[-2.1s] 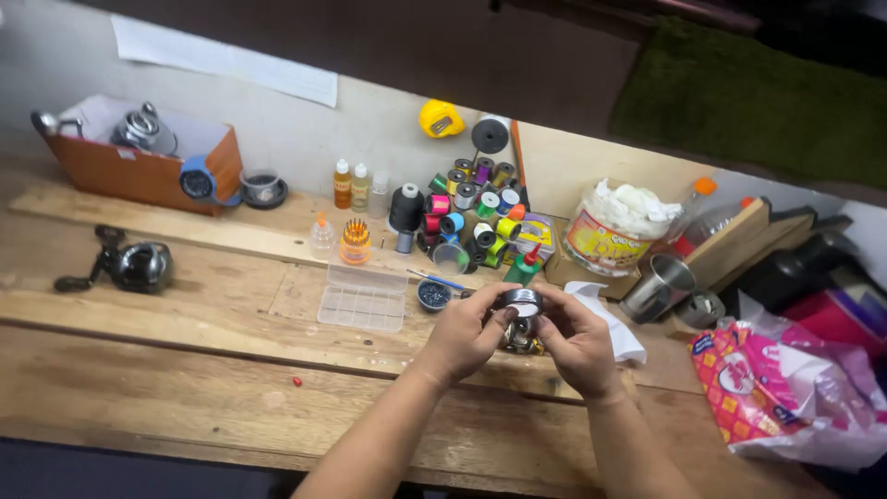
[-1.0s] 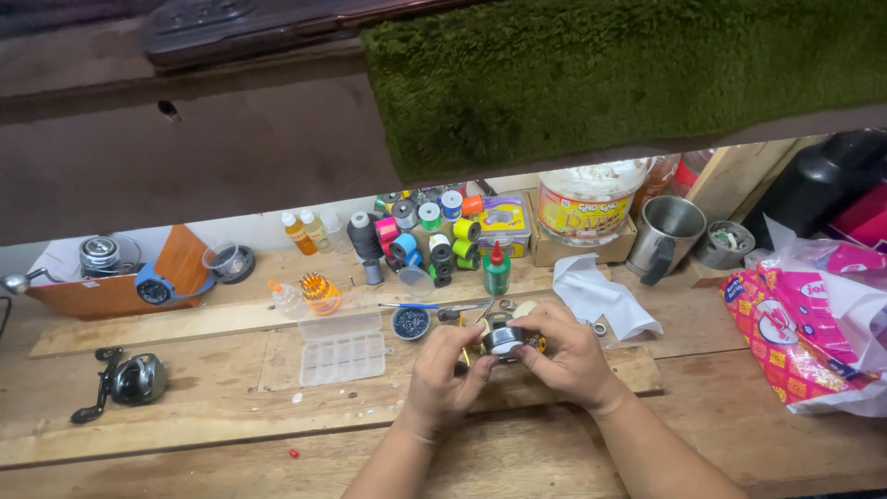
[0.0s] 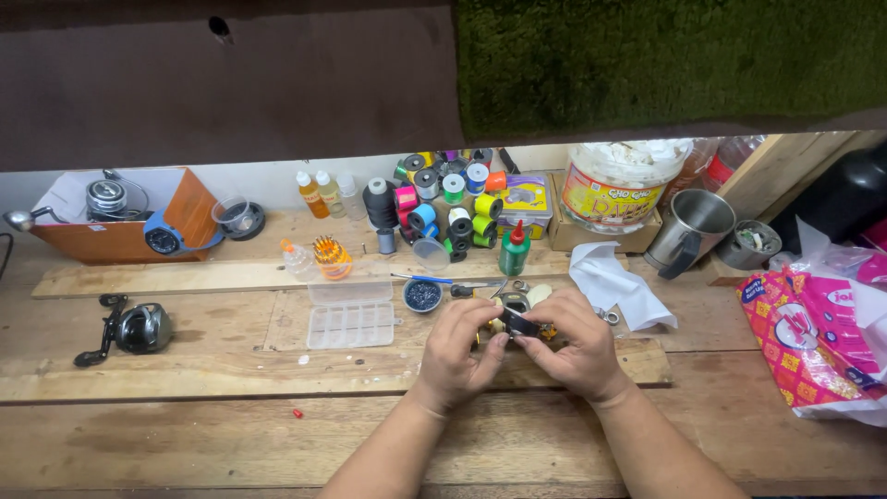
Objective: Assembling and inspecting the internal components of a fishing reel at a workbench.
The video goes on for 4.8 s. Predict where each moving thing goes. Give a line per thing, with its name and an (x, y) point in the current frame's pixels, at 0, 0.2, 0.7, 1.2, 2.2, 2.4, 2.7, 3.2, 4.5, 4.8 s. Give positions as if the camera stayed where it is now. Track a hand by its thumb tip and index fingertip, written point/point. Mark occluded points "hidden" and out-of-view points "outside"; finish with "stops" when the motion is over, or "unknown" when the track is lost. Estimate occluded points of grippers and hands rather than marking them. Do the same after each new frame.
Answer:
left hand: (504, 332)/(501, 310) (504, 328)/(505, 313) (508, 327)/(505, 318) (509, 324)/(506, 317) (515, 324)/(514, 318) (515, 324)/(514, 321) (514, 323)/(514, 318) (512, 323)/(507, 317) (490, 316)/(490, 323) (507, 321)/(498, 318)

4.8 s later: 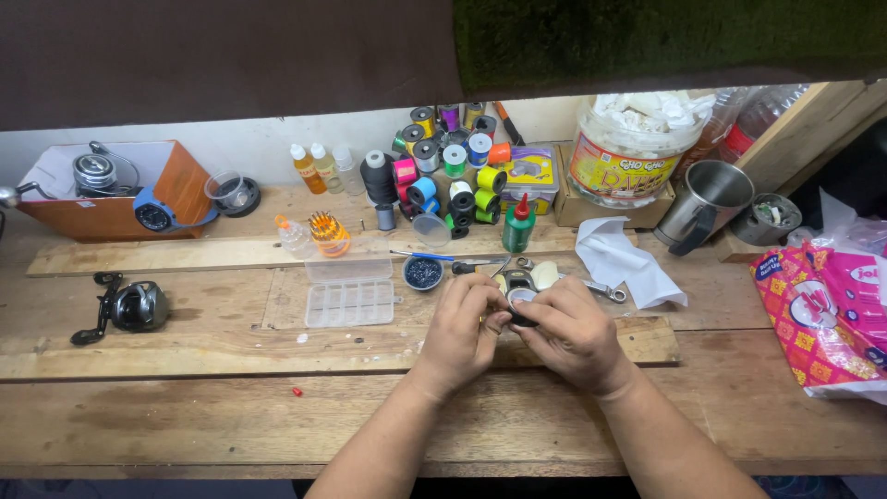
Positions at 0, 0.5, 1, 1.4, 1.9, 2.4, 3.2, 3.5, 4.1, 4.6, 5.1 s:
black tape roll: (523, 306) (516, 316) (522, 307) (517, 310) (519, 310) (518, 317) (553, 339) (586, 327) (608, 317) (610, 319) (558, 312)
gold and silver reel spool: hidden hidden hidden hidden hidden hidden (548, 307) (548, 307) (548, 307) (543, 306) (495, 294)
left hand: (509, 310)/(501, 307) (504, 310)/(497, 317) (507, 316)/(499, 305) (502, 308)/(496, 308) (507, 312)/(506, 306) (501, 316)/(499, 324) (522, 331)/(517, 339) (537, 329)/(535, 305) (555, 326)/(535, 305) (557, 321)/(534, 297) (494, 292)/(491, 271)
right hand: (517, 319)/(513, 306) (508, 328)/(506, 314) (511, 319)/(515, 305) (504, 319)/(510, 306) (506, 321)/(510, 305) (505, 327)/(509, 312) (528, 340)/(524, 328) (566, 318)/(558, 312) (589, 302)/(581, 297) (585, 303)/(579, 299) (544, 302)/(536, 305)

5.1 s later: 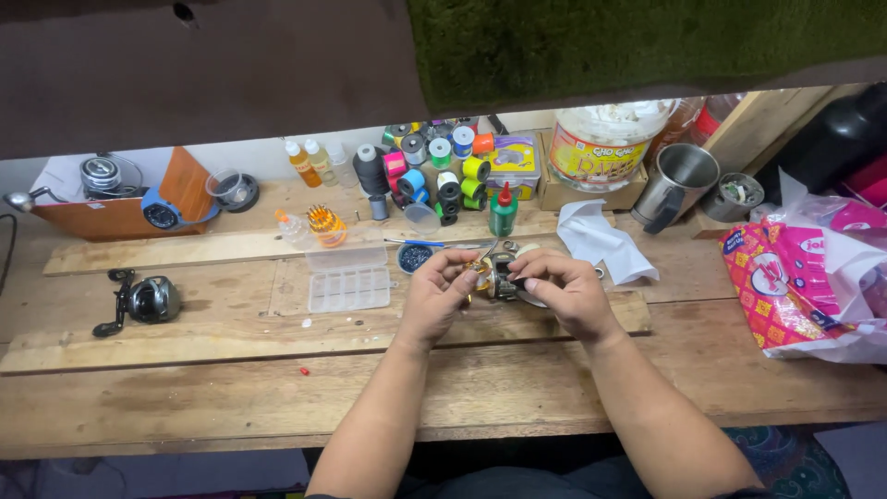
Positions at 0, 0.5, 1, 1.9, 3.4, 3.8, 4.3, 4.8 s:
gold and silver reel spool: (478, 276) (476, 274) (475, 279) (470, 278) (479, 277) (499, 294) (500, 310) (491, 294)
left hand: (477, 274)/(474, 254) (478, 276)/(473, 252) (477, 280)/(480, 262) (468, 281)/(470, 243) (477, 285)/(473, 262) (496, 303)/(502, 283) (503, 323)/(509, 298) (492, 307)/(498, 284)
right hand: (524, 281)/(518, 284) (497, 297)/(506, 270) (503, 285)/(521, 273) (511, 294)/(535, 279) (493, 306)/(507, 294) (509, 303)/(525, 292) (514, 294)/(526, 288) (510, 297)/(517, 288)

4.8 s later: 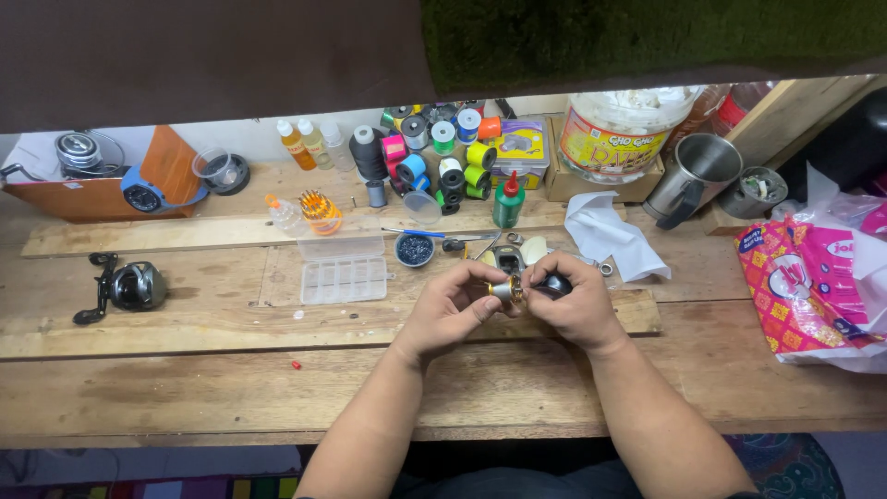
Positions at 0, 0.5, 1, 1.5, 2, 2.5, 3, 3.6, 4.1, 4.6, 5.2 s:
black tape roll: (553, 284) (559, 283) (548, 286) (549, 286) (547, 283) (559, 285) (558, 292) (556, 295) (543, 300) stops
gold and silver reel spool: (503, 290) (505, 300) (504, 293) (488, 277) (497, 275) (496, 270) (505, 274) (508, 276) (501, 285) (502, 291) (501, 302)
left hand: (503, 304)/(510, 279) (497, 311)/(504, 289) (499, 306)/(504, 281) (488, 278)/(488, 260) (497, 286)/(495, 263) (493, 276)/(488, 261) (500, 272)/(497, 263) (506, 281)/(501, 272) (502, 291)/(498, 269) (504, 304)/(493, 281) (498, 314)/(496, 290)
right hand: (520, 292)/(529, 283) (527, 284)/(540, 279) (516, 297)/(525, 288) (514, 293)/(535, 277) (509, 285)/(532, 272) (523, 284)/(551, 279) (515, 295)/(544, 293) (511, 288)/(536, 294) (504, 293)/(516, 297) (510, 296)/(513, 301) (508, 302)/(514, 306)

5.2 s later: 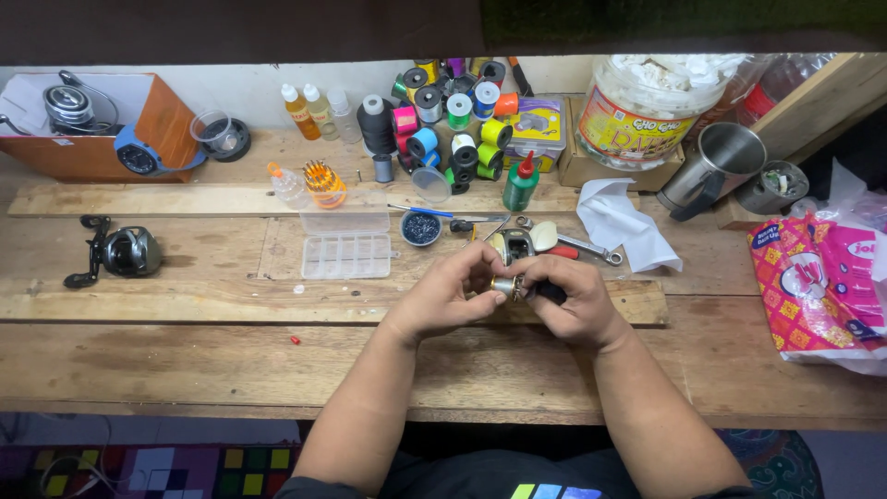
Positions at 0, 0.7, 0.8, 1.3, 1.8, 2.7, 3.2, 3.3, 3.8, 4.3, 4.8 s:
black tape roll: (550, 291) (560, 275) (560, 275) (567, 277) (569, 273) (595, 276) (585, 281) (582, 281) (577, 271) stops
gold and silver reel spool: (507, 286) (512, 268) (512, 268) (506, 271) (514, 275) (503, 259) (515, 274) (521, 277) (524, 298) (524, 293) (526, 285)
left hand: (504, 298)/(504, 273) (510, 280)/(522, 257) (512, 280)/(521, 258) (505, 270)/(518, 266) (513, 279)/(522, 271) (506, 268)/(500, 261) (520, 269)/(514, 257) (524, 274)/(522, 257) (526, 303)/(538, 270) (523, 302)/(533, 273) (528, 292)/(536, 266)
right hand: (517, 286)/(523, 290) (519, 275)/(540, 273) (516, 276)/(539, 278) (519, 285)/(545, 281) (534, 284)/(551, 272) (558, 288)/(581, 281) (543, 297)/(566, 291) (539, 294)/(563, 289) (538, 287)/(559, 278) (539, 278)/(559, 268) (547, 272)/(564, 262)

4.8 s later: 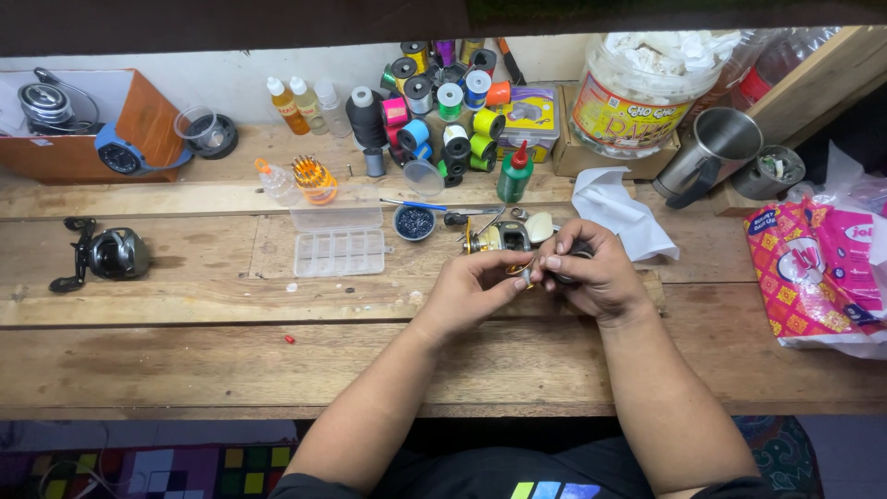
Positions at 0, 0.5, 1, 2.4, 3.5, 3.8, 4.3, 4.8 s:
black tape roll: (577, 256) (580, 255) (572, 258) (557, 271) (546, 276) stops
gold and silver reel spool: (523, 276) (518, 273) (518, 272) (496, 258) (505, 263) (509, 261) stops
left hand: (525, 283)/(532, 256) (527, 282)/(526, 248) (519, 278)/(525, 252) (505, 263)/(505, 238) (503, 268)/(510, 250) (507, 270)/(514, 250) stops
right hand: (543, 262)/(561, 252) (539, 260)/(562, 257) (529, 258)/(552, 259) (559, 253)/(539, 252) (517, 275)/(516, 278) (519, 270)/(521, 274) stops

